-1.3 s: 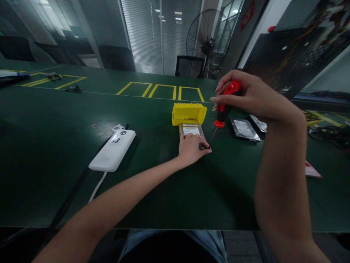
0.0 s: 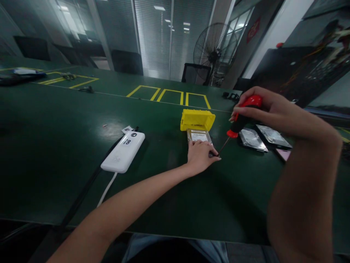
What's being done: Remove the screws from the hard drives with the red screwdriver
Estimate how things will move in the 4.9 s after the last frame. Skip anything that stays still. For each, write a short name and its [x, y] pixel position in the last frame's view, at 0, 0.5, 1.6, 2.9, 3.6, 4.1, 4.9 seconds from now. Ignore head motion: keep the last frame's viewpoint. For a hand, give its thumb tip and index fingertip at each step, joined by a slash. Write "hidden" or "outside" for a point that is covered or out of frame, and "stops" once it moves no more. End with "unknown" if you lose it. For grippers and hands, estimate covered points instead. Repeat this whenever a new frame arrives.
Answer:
right hand: [237, 112]/[237, 107] [245, 115]/[244, 109] [244, 108]/[243, 107] [244, 110]/[243, 108] stops

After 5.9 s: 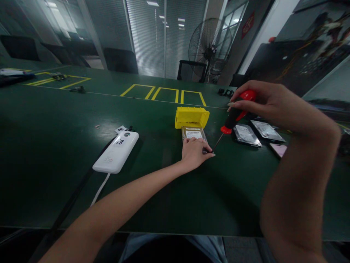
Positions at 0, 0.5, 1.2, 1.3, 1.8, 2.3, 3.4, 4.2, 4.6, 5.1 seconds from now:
right hand: [231, 106]/[232, 102] [228, 106]/[227, 105] [229, 104]/[226, 100] [228, 104]/[227, 99] [228, 104]/[226, 100] [228, 105]/[225, 100] stops

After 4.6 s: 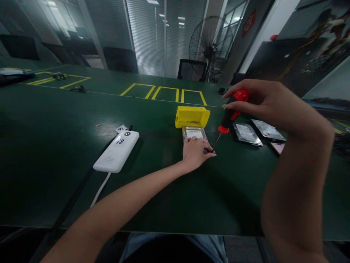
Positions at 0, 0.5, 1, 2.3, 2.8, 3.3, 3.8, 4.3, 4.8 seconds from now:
right hand: [227, 107]/[224, 100] [227, 107]/[223, 99] [227, 107]/[224, 99] [227, 107]/[223, 99] [223, 103]/[231, 102] [229, 102]/[232, 104] [228, 108]/[230, 104] [230, 110]/[232, 104] [231, 110]/[233, 103]

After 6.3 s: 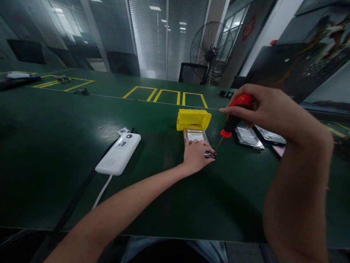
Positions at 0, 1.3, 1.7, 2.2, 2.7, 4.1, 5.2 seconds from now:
right hand: [224, 111]/[232, 107] [228, 109]/[230, 107] [226, 110]/[226, 104] [225, 110]/[226, 106] [225, 110]/[225, 106] [228, 112]/[231, 109] [229, 110]/[234, 108]

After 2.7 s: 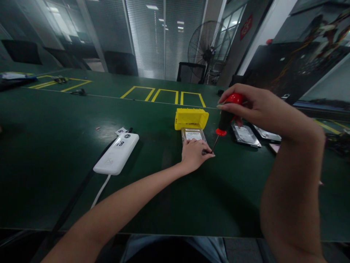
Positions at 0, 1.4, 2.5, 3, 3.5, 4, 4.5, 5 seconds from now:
right hand: [221, 108]/[221, 104] [224, 110]/[227, 107] stops

